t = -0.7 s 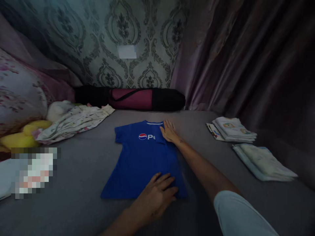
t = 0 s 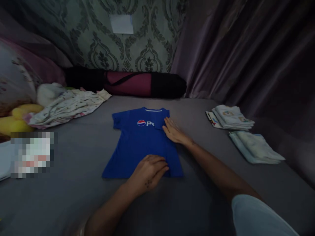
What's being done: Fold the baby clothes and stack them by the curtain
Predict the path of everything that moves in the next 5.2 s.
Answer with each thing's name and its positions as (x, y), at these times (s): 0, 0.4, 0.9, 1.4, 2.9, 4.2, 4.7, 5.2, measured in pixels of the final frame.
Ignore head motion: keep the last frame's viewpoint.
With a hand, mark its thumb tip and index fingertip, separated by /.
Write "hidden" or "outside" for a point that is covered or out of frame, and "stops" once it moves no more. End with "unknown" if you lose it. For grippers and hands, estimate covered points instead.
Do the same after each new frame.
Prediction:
blue Pepsi baby T-shirt: (144, 142) (144, 142) (144, 142) (144, 142) (144, 142) (138, 141) (148, 143) (151, 145)
left hand: (167, 169)/(170, 168) (153, 152)/(154, 155) (149, 149)/(150, 151) (147, 147)/(147, 151) (124, 139)/(124, 143) (120, 153)/(118, 155) (130, 157)/(131, 154) (132, 165)/(137, 158)
right hand: (162, 126)/(164, 119) (162, 138)/(164, 127) (158, 165)/(159, 148) (165, 170)/(167, 161) (154, 122)/(158, 117) (118, 118)/(117, 116) (143, 112)/(142, 107) (149, 116)/(148, 111)

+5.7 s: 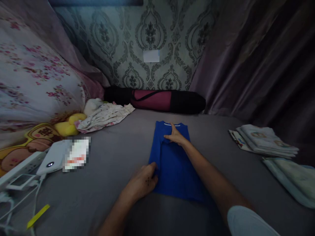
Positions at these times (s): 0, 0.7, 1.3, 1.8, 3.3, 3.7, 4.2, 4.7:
left hand: (155, 177)/(158, 173) (155, 162)/(157, 163) (158, 176)/(160, 161) (155, 161)/(157, 160) (140, 151)/(141, 150) (146, 155)/(146, 156) (153, 166)/(149, 162) (158, 176)/(155, 159)
right hand: (164, 135)/(170, 123) (165, 122)/(163, 124) (158, 122)/(157, 120) (155, 126)/(157, 121) (137, 194)/(140, 168) (141, 206)/(139, 182) (200, 170)/(199, 174) (200, 204)/(192, 188)

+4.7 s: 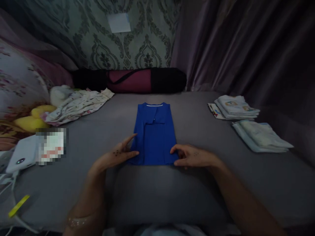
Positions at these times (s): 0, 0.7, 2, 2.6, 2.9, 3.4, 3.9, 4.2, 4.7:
blue Pepsi baby T-shirt: (154, 134) (154, 134) (155, 122) (153, 122) (152, 122) stops
left hand: (138, 151)/(136, 138) (126, 154)/(139, 146) (138, 129)/(137, 130) (133, 128)/(135, 126) (129, 128)/(131, 131) (131, 130)/(131, 135) (131, 134)/(131, 138) (132, 137)/(135, 134) (137, 134)/(137, 130)
right hand: (174, 165)/(170, 155) (181, 158)/(170, 151) (175, 133)/(173, 125) (174, 131)/(172, 124) (163, 134)/(164, 124) (157, 132)/(158, 123) (144, 137)/(143, 127) stops

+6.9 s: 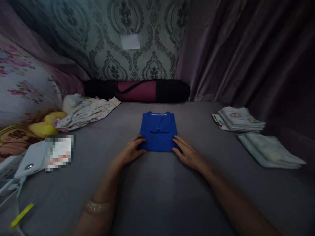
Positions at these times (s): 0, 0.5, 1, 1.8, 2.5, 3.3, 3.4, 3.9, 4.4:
blue Pepsi baby T-shirt: (158, 132) (159, 131) (160, 131) (162, 150) (160, 140) (159, 141) stops
left hand: (145, 151)/(146, 142) (144, 145)/(148, 145) (144, 146)/(147, 146) (144, 153)/(144, 156) (146, 128)/(147, 129) (141, 138)/(139, 133) (141, 139)/(141, 133) (141, 138)/(141, 133) (155, 146)/(152, 136)
right hand: (174, 150)/(172, 140) (178, 149)/(172, 146) (181, 145)/(175, 144) (185, 149)/(187, 157) (176, 128)/(174, 130) (177, 136)/(178, 134) (177, 137)/(177, 133) (181, 137)/(179, 133) (162, 139)/(164, 132)

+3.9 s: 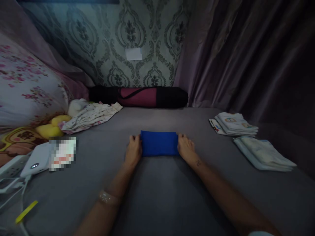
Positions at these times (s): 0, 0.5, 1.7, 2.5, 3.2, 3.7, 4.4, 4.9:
blue Pepsi baby T-shirt: (159, 143) (158, 144) (158, 144) (158, 144) (158, 144) (159, 144) (161, 124) (160, 142)
left hand: (141, 141)/(141, 136) (155, 149)/(152, 139) (131, 143)/(133, 137) (151, 141)/(146, 135) (142, 135)/(140, 134) (143, 138)/(141, 141) (141, 129)/(138, 122) (146, 144)/(146, 141)
right hand: (179, 139)/(177, 136) (161, 142)/(163, 135) (137, 140)/(139, 133) (165, 141)/(167, 134) (176, 136)/(176, 134) (175, 137)/(176, 139) (181, 128)/(181, 120) (183, 145)/(178, 148)

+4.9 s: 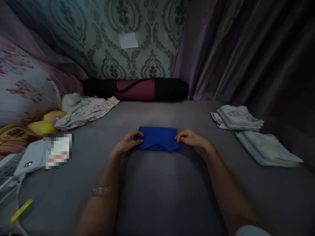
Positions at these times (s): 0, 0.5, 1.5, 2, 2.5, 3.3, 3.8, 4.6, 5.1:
blue Pepsi baby T-shirt: (158, 138) (158, 138) (157, 140) (156, 139) (156, 139) (156, 139) (156, 140) (159, 140) (174, 158)
right hand: (183, 141)/(177, 144) (172, 147)/(170, 145) (166, 132)/(164, 135) (158, 138)/(159, 130) (162, 136)/(164, 129) (176, 141)/(178, 134) (176, 154)/(174, 143) (185, 145)/(180, 143) (194, 141)/(191, 144)

